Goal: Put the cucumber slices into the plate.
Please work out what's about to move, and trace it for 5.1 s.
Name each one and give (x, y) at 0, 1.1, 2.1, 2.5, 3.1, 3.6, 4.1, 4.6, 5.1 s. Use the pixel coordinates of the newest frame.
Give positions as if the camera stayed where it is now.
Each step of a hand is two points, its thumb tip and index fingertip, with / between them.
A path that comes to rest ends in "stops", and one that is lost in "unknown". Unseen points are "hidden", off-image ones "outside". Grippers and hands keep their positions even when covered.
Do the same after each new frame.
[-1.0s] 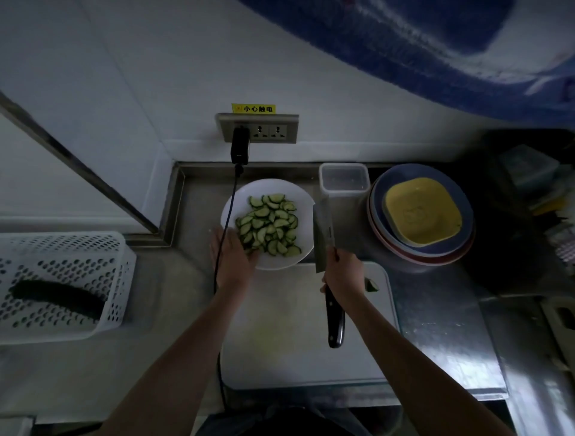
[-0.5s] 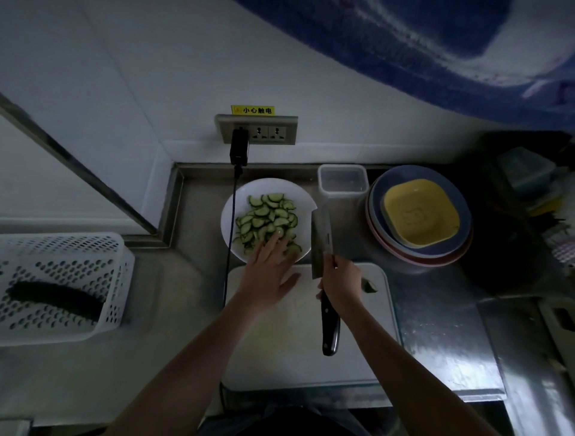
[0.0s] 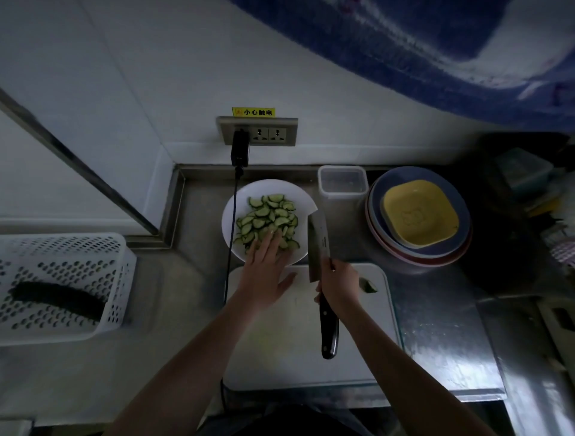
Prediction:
kitchen knife with black handle: (323, 279) (393, 322) (326, 348) (426, 346) (493, 331) (507, 382) (514, 427) (524, 413) (491, 404)
white cutting board with green rim: (310, 326) (312, 329) (318, 328) (377, 336) (423, 356) (425, 353) (427, 357) (427, 357) (423, 355)
cucumber end piece: (367, 286) (367, 286) (367, 286) (367, 286) (454, 319) (447, 357) (447, 405) hidden hidden
left hand: (291, 271)/(289, 249) (269, 333)/(257, 300) (233, 327)/(235, 305) (314, 339)/(305, 299) (361, 386)/(342, 319) (361, 379)/(344, 309) (361, 378)/(345, 309) (361, 379)/(346, 308) (352, 378)/(339, 309)
right hand: (326, 257)/(319, 270) (397, 333)/(396, 327) (330, 349)/(330, 356) (430, 355)/(427, 357) (493, 337)/(482, 323) (524, 399)/(505, 382) outside/(515, 426) outside/(520, 410) (502, 413)/(496, 408)

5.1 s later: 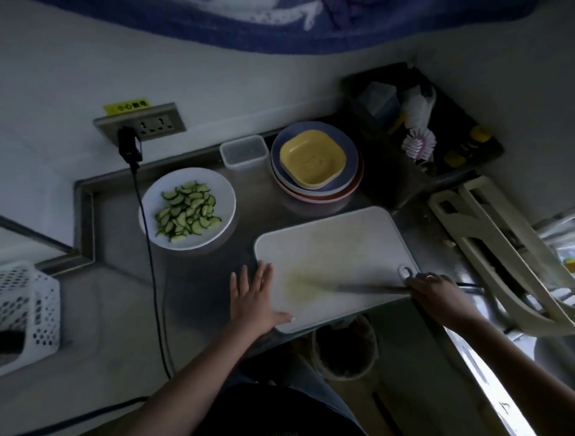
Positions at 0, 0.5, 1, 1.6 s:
kitchen knife with black handle: (404, 289) (344, 267) (284, 279) (274, 276)
white cutting board with green rim: (334, 267) (294, 276) (242, 287) (240, 287)
left hand: (292, 312)/(268, 260) (249, 327)/(222, 273) (194, 348)/(168, 291) (192, 354)/(169, 301)
right hand: (412, 292)/(408, 291) (343, 269)/(339, 264) (276, 278)/(281, 265) (269, 271)/(270, 254)

